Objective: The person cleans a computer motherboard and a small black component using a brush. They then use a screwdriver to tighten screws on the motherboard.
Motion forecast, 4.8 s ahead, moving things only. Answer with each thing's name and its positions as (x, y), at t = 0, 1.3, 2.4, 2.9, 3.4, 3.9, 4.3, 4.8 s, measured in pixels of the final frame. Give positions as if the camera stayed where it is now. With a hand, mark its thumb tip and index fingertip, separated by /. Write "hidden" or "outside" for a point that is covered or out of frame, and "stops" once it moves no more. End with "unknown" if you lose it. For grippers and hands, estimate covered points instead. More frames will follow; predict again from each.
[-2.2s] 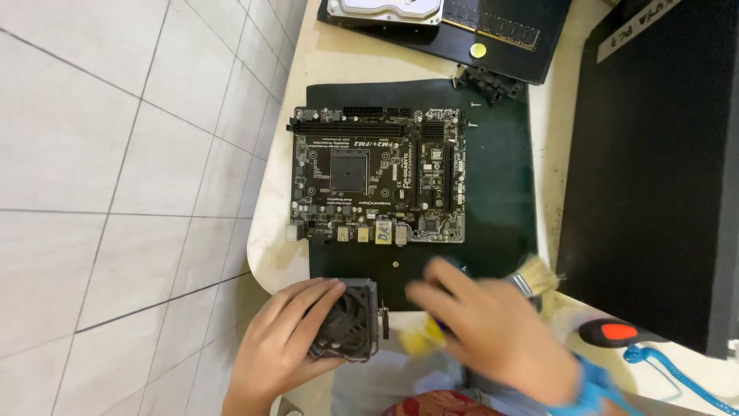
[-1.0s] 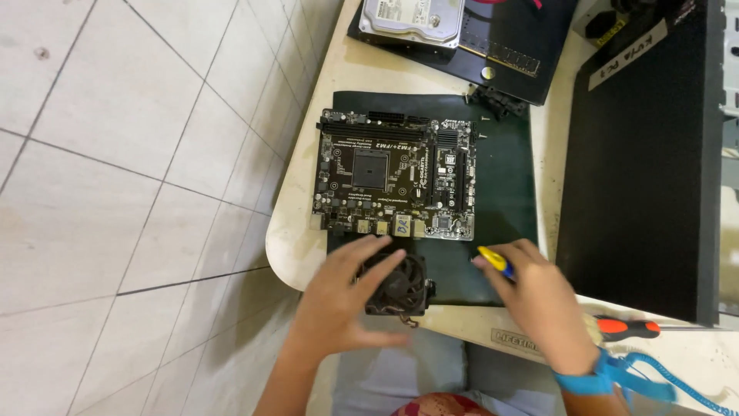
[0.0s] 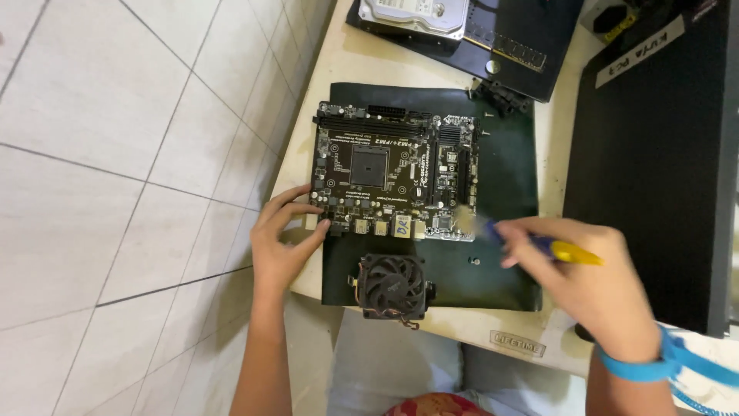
blue and yellow brush: (525, 239) (552, 156) (571, 97) (531, 137) (491, 163) (481, 162) (368, 155) (332, 122)
right hand: (506, 239)/(498, 234) (547, 134)/(528, 153) (563, 73)/(548, 92) (516, 124)/(507, 132) (475, 155)/(468, 168) (458, 153)/(458, 160) (351, 148)/(349, 162) (315, 121)/(314, 124)

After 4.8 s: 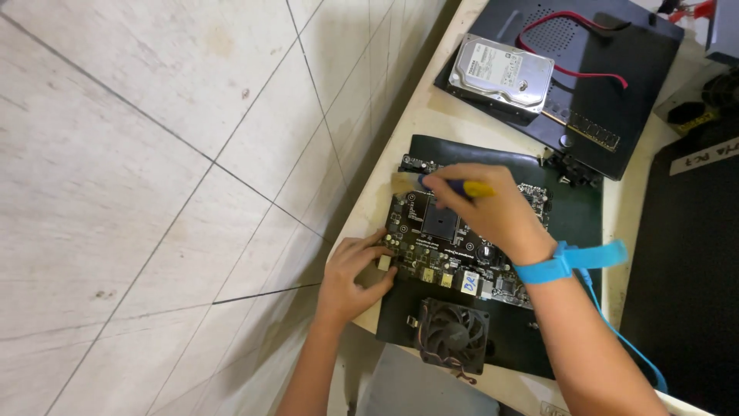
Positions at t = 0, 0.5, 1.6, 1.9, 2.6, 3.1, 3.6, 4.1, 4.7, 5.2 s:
black motherboard: (464, 233) (464, 233) (464, 233) (464, 233) (495, 226) (641, 206) (649, 117) (621, 119) (611, 108) (578, 105)
blue and yellow brush: (445, 185) (486, 145) (552, 184) (592, 167) outside outside (670, 262) (689, 201) (609, 205) (514, 219)
left hand: (396, 267)/(395, 253) (406, 273)/(404, 255) (404, 278)/(407, 261) (405, 277)/(406, 262) (425, 277)/(432, 257) (721, 199)/(634, 174) outside/(692, 38) outside (728, 11)/outside outside
right hand: (429, 182)/(424, 184) (474, 135)/(466, 140) (543, 178)/(533, 187) (576, 164)/(571, 165) (735, 402)/(721, 366) outside (631, 287)/(678, 248) (663, 226)/(691, 199) (572, 237)/(613, 206) (499, 241)/(514, 212)

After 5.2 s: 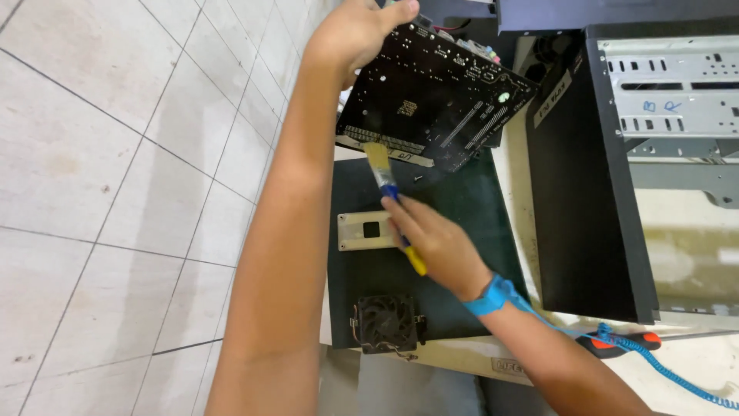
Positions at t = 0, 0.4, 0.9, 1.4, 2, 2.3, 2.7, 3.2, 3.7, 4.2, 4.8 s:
black motherboard: (433, 98) (409, 99) (397, 110) (394, 119) (390, 123) (390, 123) (388, 121) (394, 120) (396, 122) (391, 120) (402, 176)
blue and yellow brush: (394, 206) (392, 193) (406, 174) (446, 139) (408, 187) (383, 196) (359, 199) (377, 145) (358, 154) (378, 129) (534, 174)
left hand: (413, 3)/(376, 13) (360, 10)/(330, 39) (334, 44)/(329, 75) (331, 54)/(327, 82) (326, 62)/(313, 88) (328, 58)/(307, 86) (330, 58)/(307, 86) (330, 60)/(314, 87) (324, 62)/(305, 90) (320, 65)/(313, 89) (323, 188)/(325, 175)
right hand: (393, 227)/(387, 201) (391, 212)/(383, 188) (404, 194)/(394, 170) (439, 156)/(437, 132) (413, 200)/(406, 184) (393, 217)/(384, 205) (362, 216)/(353, 200) (377, 159)/(368, 150) (355, 178)/(342, 153) (377, 145)/(370, 126) (498, 180)/(528, 176)

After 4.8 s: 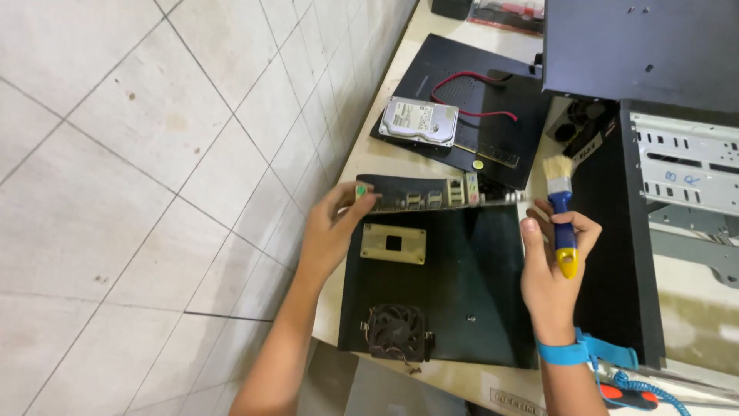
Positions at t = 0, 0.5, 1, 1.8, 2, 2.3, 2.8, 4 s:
black motherboard: (439, 199) (431, 200) (429, 176) stops
blue and yellow brush: (562, 217) (553, 294) (413, 240) (417, 243) (480, 246) (415, 235) (418, 232) (490, 255)
left hand: (376, 192)/(373, 184) (363, 190)/(372, 182) (365, 135)/(360, 142) (364, 132)/(358, 141) (362, 128)/(358, 137) (363, 126)/(361, 137) (365, 128)/(364, 139) (359, 135)/(365, 141)
right hand: (529, 217)/(556, 218) (553, 320)/(571, 304) (402, 238)/(400, 238) (413, 244)/(408, 241) (475, 242)/(471, 241) (407, 238)/(401, 232) (414, 232)/(409, 226) (489, 250)/(481, 251)

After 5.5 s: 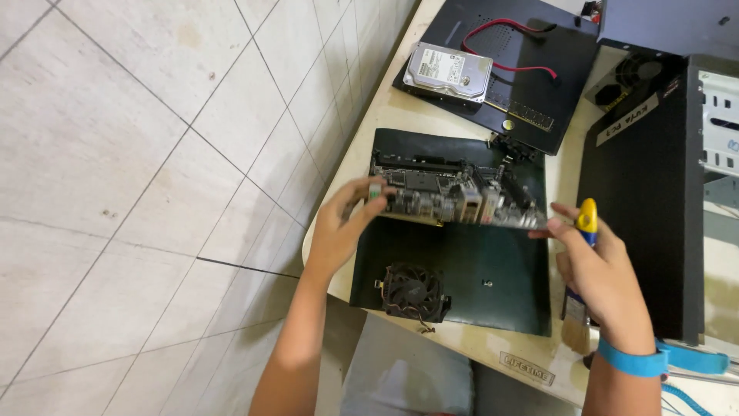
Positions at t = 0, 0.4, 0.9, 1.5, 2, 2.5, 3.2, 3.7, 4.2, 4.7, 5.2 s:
black motherboard: (456, 194) (436, 213) (439, 214) (436, 211) (437, 212) (437, 211) (438, 211) (441, 211) (456, 213) stops
blue and yellow brush: (583, 260) (535, 266) (529, 268) (524, 264) (525, 263) (536, 258) (529, 273) (523, 270) (611, 349) (525, 392) (597, 389)
left hand: (383, 198)/(386, 181) (365, 243)/(371, 228) (368, 247)/(375, 233) (365, 247)/(370, 232) (367, 247)/(372, 234) (369, 249)/(373, 235) (371, 252)/(375, 236) (375, 252)/(375, 234) (461, 173)/(462, 172) (516, 153)/(521, 146) (528, 138)/(520, 141)
right hand: (555, 222)/(550, 206) (507, 264)/(509, 254) (504, 278)/(516, 249) (501, 274)/(511, 244) (501, 270)/(514, 247) (497, 260)/(507, 247) (505, 263)/(500, 248) (514, 268)/(500, 247) (636, 375)/(606, 351) (525, 400)/outside (646, 414)/(575, 398)

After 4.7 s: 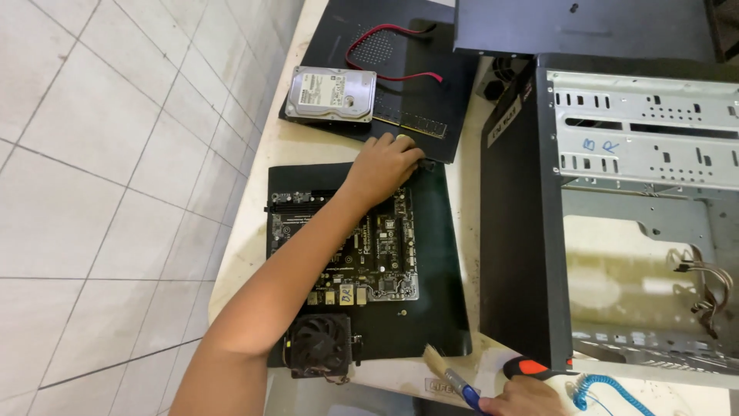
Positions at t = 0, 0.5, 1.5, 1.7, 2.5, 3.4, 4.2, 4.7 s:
blue and yellow brush: (471, 395) (516, 396) outside outside outside outside outside outside
small black plastic bracket: (423, 162) (411, 160) (469, 360) (466, 362) (476, 346) (468, 364) (465, 352) (464, 341)
left hand: (416, 163)/(420, 154) (410, 155)/(408, 156) (460, 358)/(471, 336) (457, 359)/(466, 336) (460, 358)/(467, 337) (459, 367)/(465, 349) (455, 363)/(449, 344) (455, 357)/(447, 342)
right hand: (471, 404)/outside outside/(502, 405) outside outside outside outside outside outside

